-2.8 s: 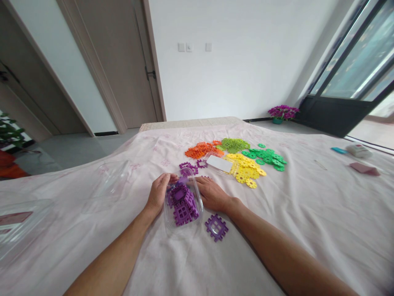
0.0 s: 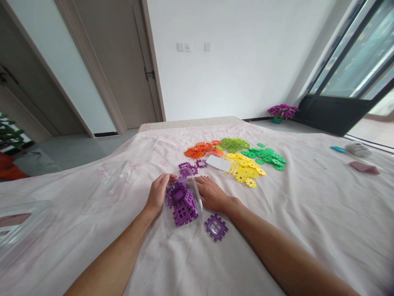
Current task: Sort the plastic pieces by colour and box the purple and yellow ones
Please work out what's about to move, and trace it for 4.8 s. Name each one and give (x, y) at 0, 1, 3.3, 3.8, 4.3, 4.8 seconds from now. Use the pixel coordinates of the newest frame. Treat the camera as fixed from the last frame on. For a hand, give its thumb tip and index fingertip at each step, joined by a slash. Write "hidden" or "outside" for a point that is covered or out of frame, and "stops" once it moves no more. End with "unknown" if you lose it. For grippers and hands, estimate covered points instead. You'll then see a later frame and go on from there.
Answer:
clear plastic box: (183, 206) (183, 205) (183, 205) (183, 205) (184, 205) (180, 197)
left hand: (170, 175)/(176, 177) (168, 175)/(174, 177) (169, 175)/(176, 178) (169, 175)/(175, 178) (168, 175)/(174, 177) (159, 173)/(165, 174)

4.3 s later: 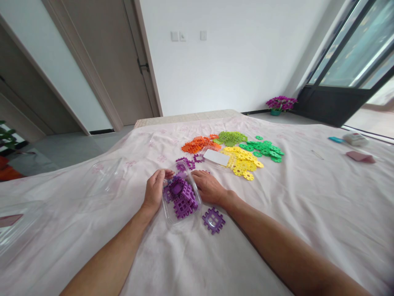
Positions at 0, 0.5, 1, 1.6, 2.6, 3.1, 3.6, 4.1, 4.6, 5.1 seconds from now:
clear plastic box: (181, 200) (177, 192) (177, 194) (185, 206) (164, 185) (178, 200) (184, 207) (185, 207) (171, 190) (179, 200)
purple square piece: (204, 173) (204, 173) (203, 175) (188, 180) hidden hidden hidden hidden hidden hidden
purple toothed piece: hidden hidden hidden hidden (187, 195) (198, 185) (178, 190) hidden hidden hidden
left hand: (164, 170)/(171, 172) (155, 169)/(162, 169) (159, 169)/(165, 170) (170, 172)/(177, 174) (146, 168)/(152, 166) (160, 171)/(166, 172) (167, 174)/(174, 176) (169, 173)/(175, 175) (150, 168)/(156, 168) (159, 171)/(166, 171)
right hand: (192, 186)/(189, 185) (191, 192)/(189, 191) (200, 179)/(199, 172) (183, 188)/(182, 171) (185, 206)/(181, 192) (195, 186)/(194, 182) (185, 182)/(179, 178) (180, 200)/(181, 199) (198, 194)/(197, 186) (213, 209)/(204, 206)

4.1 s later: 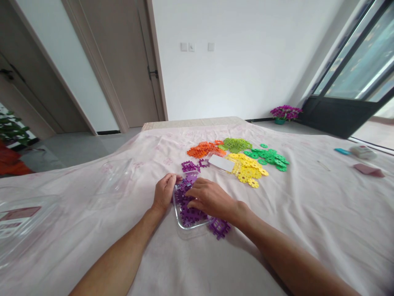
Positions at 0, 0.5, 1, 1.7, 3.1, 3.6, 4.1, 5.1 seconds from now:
clear plastic box: (191, 210) (177, 193) (185, 203) (191, 209) (203, 205) stops
purple square piece with clear window: (220, 227) (220, 227) (219, 225) (188, 214) hidden hidden hidden hidden
purple lattice piece: hidden hidden hidden (210, 168) (201, 206) stops
small bunch of purple pieces: hidden hidden hidden hidden (178, 194) (174, 192) (166, 181) (173, 200)
left hand: (176, 176)/(181, 178) (158, 171)/(164, 171) (167, 173)/(173, 174) (177, 176)/(183, 180) (185, 197)/(178, 191) (181, 193)/(178, 192) (174, 181)/(172, 182) (180, 193)/(176, 193)
right hand: (188, 203)/(188, 202) (204, 198)/(202, 191) (218, 214)/(209, 210) (217, 168)/(212, 163) (211, 180)/(204, 171) stops

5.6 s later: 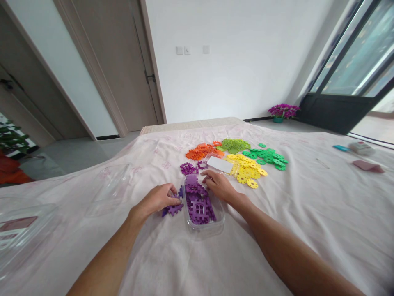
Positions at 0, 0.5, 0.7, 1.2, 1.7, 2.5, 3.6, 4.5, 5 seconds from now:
clear plastic box: (203, 209) (203, 209) (204, 208) (200, 210) (197, 217) (197, 214) (197, 217) (169, 199) (180, 212)
small bunch of purple pieces: (173, 206) (176, 188) (177, 190) (175, 183) (193, 208) (196, 211) (196, 211) hidden hidden
left hand: (179, 202)/(176, 196) (180, 191)/(180, 188) (181, 191)/(183, 188) (181, 180)/(180, 178) (202, 202)/(202, 206) unknown
right hand: (208, 181)/(200, 176) (208, 180)/(200, 176) (208, 180)/(201, 176) (206, 180)/(199, 177) (201, 181)/(195, 181) (204, 181)/(198, 178) (203, 183)/(196, 179) (187, 203)/(182, 191) (196, 188)/(192, 183)

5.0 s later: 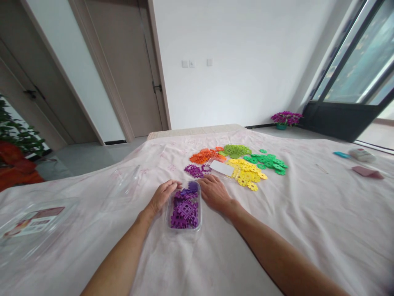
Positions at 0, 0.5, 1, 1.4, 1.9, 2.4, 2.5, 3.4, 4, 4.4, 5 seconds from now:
dark purple gear piece: hidden hidden (206, 180) (192, 191) (191, 193) (189, 195) (189, 195) hidden hidden hidden hidden
left hand: (178, 184)/(182, 184) (184, 197)/(186, 183) (186, 199)/(182, 181) unknown
right hand: (200, 189)/(196, 184) (202, 183)/(200, 183) (208, 176)/(206, 178) (198, 188)/(194, 187) (196, 190)/(191, 188) (194, 193)/(189, 193) (194, 192)/(189, 192) (195, 207)/(186, 195) (195, 183)/(192, 175) (194, 188)/(190, 184) (192, 196)/(188, 190)

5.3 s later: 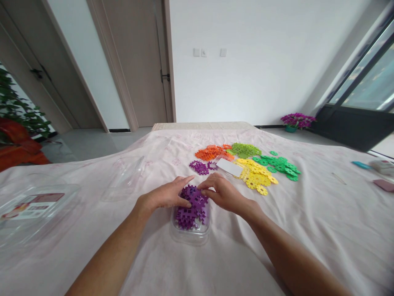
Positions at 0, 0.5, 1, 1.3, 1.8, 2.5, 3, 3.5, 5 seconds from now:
left hand: (190, 207)/(195, 176) (188, 205)/(196, 177) (187, 202)/(195, 177) (188, 202)/(196, 177) (187, 200)/(195, 177) (187, 199)/(195, 177) (188, 198)/(195, 176) stops
right hand: (203, 191)/(197, 192) (205, 190)/(198, 193) (204, 193)/(197, 198) (199, 204)/(195, 200) (206, 181)/(206, 183) (212, 184)/(209, 178) (212, 184)/(210, 178) (213, 183)/(211, 176) (216, 182)/(210, 173)

